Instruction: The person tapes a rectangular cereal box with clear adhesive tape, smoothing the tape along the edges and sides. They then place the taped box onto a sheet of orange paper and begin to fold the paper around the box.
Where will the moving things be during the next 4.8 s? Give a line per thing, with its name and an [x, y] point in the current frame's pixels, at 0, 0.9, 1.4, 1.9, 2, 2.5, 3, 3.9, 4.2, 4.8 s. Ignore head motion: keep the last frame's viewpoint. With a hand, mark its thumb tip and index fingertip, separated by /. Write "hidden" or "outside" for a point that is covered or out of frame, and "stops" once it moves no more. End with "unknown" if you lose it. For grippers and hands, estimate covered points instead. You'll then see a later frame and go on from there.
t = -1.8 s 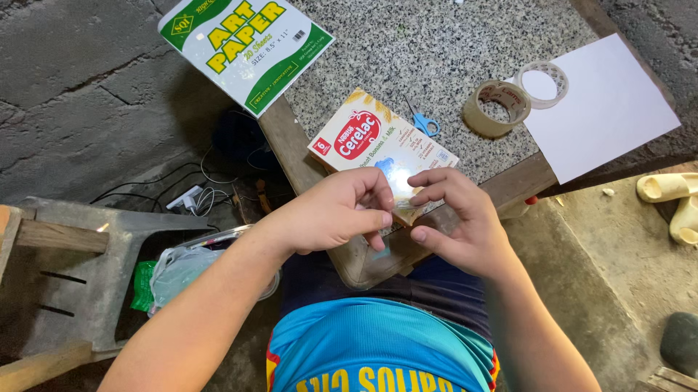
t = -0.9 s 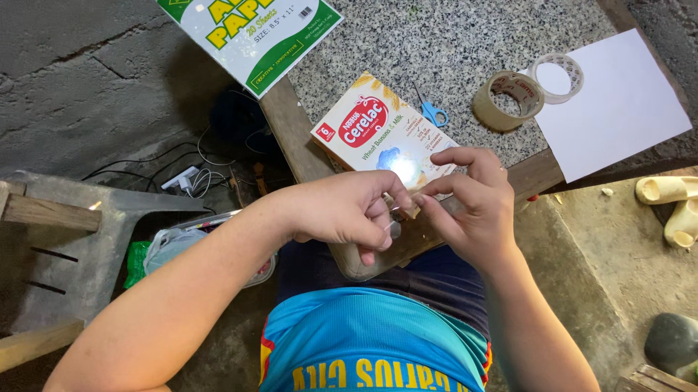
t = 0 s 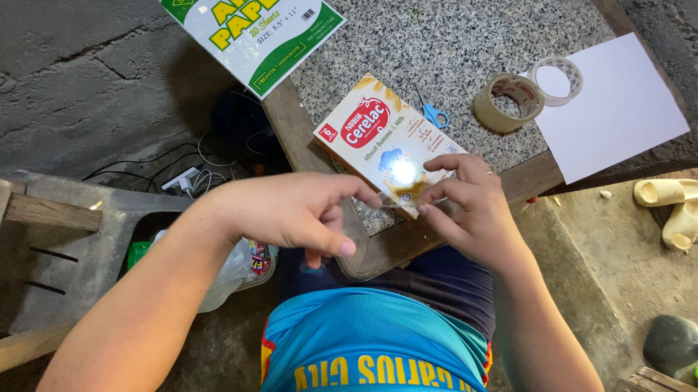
Cerelac cereal box with orange sides: [389, 145] [392, 144] [392, 144] [392, 144] [392, 144] [387, 148] [408, 127] [419, 154] stops
strip of clear adhesive tape: [406, 205] [410, 230] [441, 249] [464, 204] [489, 171] [537, 117] [543, 97] [482, 167] [486, 177] [491, 181]
strip of clear adhesive tape: [312, 269] [328, 281] hidden hidden hidden hidden hidden hidden hidden [407, 66]
left hand: [348, 251]/[375, 209] [358, 257]/[384, 227] [378, 257]/[391, 223] [326, 131]/[293, 77] [320, 116]/[286, 68] [336, 69]/[319, 19] [340, 67]/[310, 31] [312, 129]/[263, 100] [400, 175]/[364, 140] [460, 180]/[465, 162]
right hand: [425, 210]/[427, 203] [431, 250]/[438, 249] [458, 244]/[469, 241] [478, 214]/[489, 183] [477, 191]/[495, 162] [466, 154]/[544, 127] [466, 149]/[547, 116] [482, 186]/[495, 157] [501, 199]/[494, 171] [545, 214]/[512, 175]

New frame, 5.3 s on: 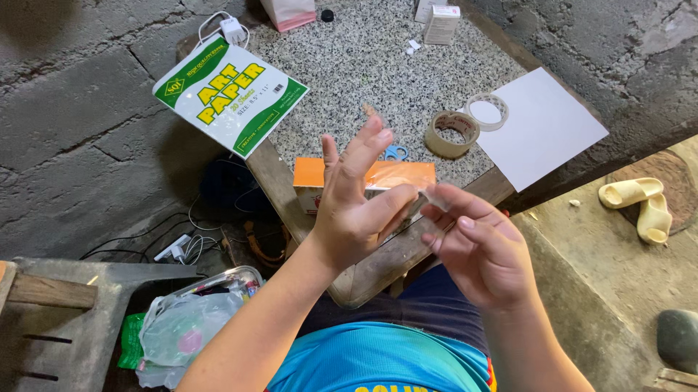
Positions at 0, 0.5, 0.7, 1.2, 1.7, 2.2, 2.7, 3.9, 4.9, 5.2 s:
strip of clear adhesive tape: [430, 198] [418, 201] [421, 201] [417, 200] [414, 202] [421, 204] [444, 209] [431, 196] [424, 191] [410, 199]
strip of clear adhesive tape: [369, 111] [362, 114] [359, 111] hidden hidden hidden hidden [358, 133] [364, 134] hidden
left hand: [413, 194]/[410, 193] [406, 189]/[409, 180] [396, 189]/[408, 188] [400, 199]/[394, 200] [404, 198]/[389, 204] [388, 240]/[379, 231] [387, 239]/[373, 209] [418, 213]/[409, 210] [408, 202]/[404, 197] [394, 202]/[393, 201]
right hand: [467, 221]/[442, 191] [456, 218]/[431, 192] [452, 219]/[426, 193] [423, 218]/[428, 196] [424, 208]/[428, 196] [450, 181]/[457, 177] [460, 193]/[466, 192] [436, 205]/[442, 205] [429, 211]/[435, 207] [434, 198]/[439, 196]

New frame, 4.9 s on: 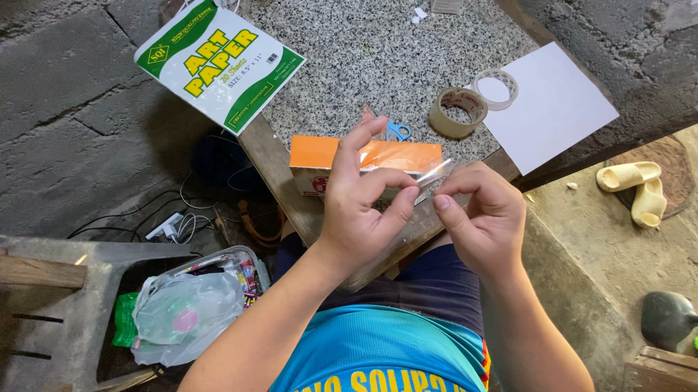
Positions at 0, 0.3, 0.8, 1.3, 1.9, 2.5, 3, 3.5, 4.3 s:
strip of clear adhesive tape: [432, 179] [416, 186] [433, 201] [428, 204] [440, 199] [407, 194] [415, 222] [429, 220] [396, 211]
left hand: [414, 191]/[410, 185] [400, 191]/[399, 189] [372, 237]/[365, 237] [384, 239]/[375, 221] [375, 246]/[405, 232] [367, 207]/[386, 202] [387, 244]/[403, 209] [415, 275]/[411, 218] [376, 214]/[370, 207]
right hand: [436, 200]/[442, 196] [440, 186]/[446, 183] [458, 171]/[464, 177] [462, 188]/[473, 158] [452, 193]/[469, 157] [426, 199]/[461, 196] [422, 209]/[470, 206] [417, 209]/[467, 202] [414, 221]/[429, 213]

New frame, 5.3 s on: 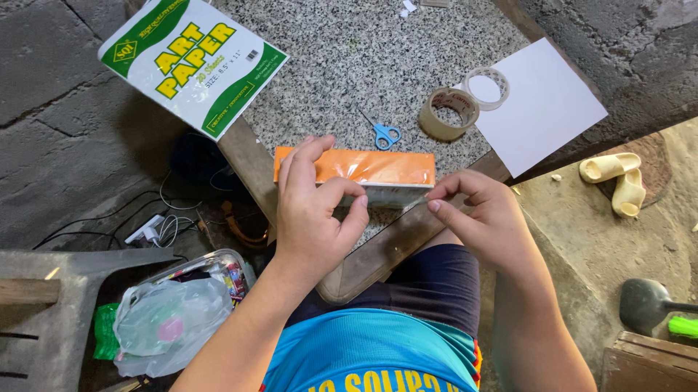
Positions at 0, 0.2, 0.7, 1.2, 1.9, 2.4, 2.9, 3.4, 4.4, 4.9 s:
strip of clear adhesive tape: [397, 196] [396, 193] [395, 186] [391, 186] [390, 183] [387, 183] [388, 182] [387, 181] [389, 181] [384, 176]
left hand: [360, 199]/[356, 193] [361, 194]/[356, 191] [354, 182]/[343, 187] [355, 183]/[343, 184] [351, 182]/[341, 177] [358, 185]/[355, 182] [356, 189]/[351, 185] [367, 202]/[361, 181] [367, 189]/[362, 177] [318, 189]/[311, 178]
right hand: [432, 205]/[434, 200] [435, 201]/[432, 192] [433, 185]/[440, 169] [424, 187]/[437, 173] [427, 187]/[438, 174] [425, 190]/[415, 179] [416, 195]/[414, 179] [407, 187]/[407, 179] [413, 187]/[415, 177] [424, 188]/[424, 178]

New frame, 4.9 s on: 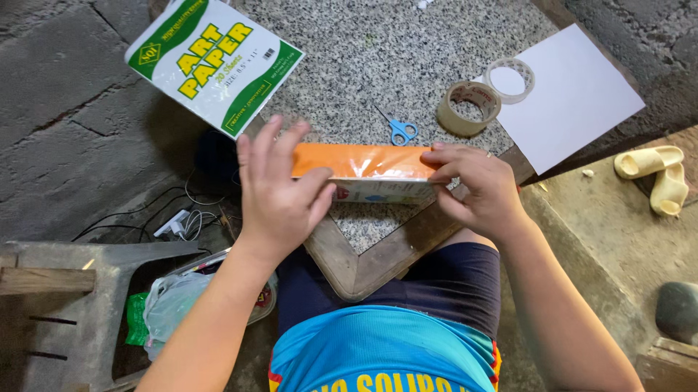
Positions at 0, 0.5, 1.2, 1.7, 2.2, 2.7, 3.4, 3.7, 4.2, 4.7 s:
Cerelac cereal box with orange sides: [363, 171] [375, 177] [375, 175] stops
strip of clear adhesive tape: hidden [280, 196] [302, 209] [328, 192] [343, 195] [337, 197] [339, 194] [338, 192] [330, 192] [332, 186]
left hand: [330, 190]/[323, 178] [165, 238]/[239, 192] [186, 255]/[263, 207] [308, 190]/[296, 168] [330, 191]/[314, 171] [316, 191]/[308, 172] [315, 192]/[316, 190] [313, 186]/[306, 176] [304, 179]/[297, 176] [308, 176]/[300, 178]
right hand: [437, 188]/[437, 178] [408, 206]/[413, 171] [356, 201]/[356, 200] [358, 198]/[360, 194] [361, 195]/[367, 190] [364, 196]/[368, 191] [365, 195]/[369, 189] [362, 196]/[368, 191] [360, 195]/[366, 190] [358, 181]/[370, 182]

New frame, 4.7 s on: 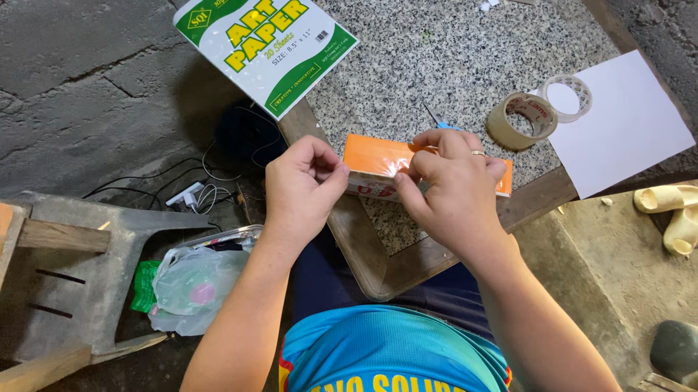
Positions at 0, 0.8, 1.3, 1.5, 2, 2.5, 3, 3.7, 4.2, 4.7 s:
strip of clear adhesive tape: [371, 180] [371, 177] [367, 176] [366, 174] [371, 169] [372, 172] [364, 162] hidden hidden hidden
left hand: [346, 166]/[337, 167] [345, 161]/[331, 161] [346, 160]/[332, 150] [348, 161]/[338, 149] [342, 170]/[349, 163] [377, 178]/[355, 162] [346, 164]/[347, 155] [357, 171]/[370, 148] [417, 225]/[435, 172] [410, 222]/[426, 172]
right hand: [400, 178]/[412, 180] [399, 180]/[411, 182] [399, 181]/[423, 177] [400, 180]/[427, 162] [407, 182]/[399, 178] [384, 176]/[397, 171] [393, 173]/[381, 165] [445, 220]/[441, 174] [455, 232]/[454, 180] [489, 227]/[506, 174]

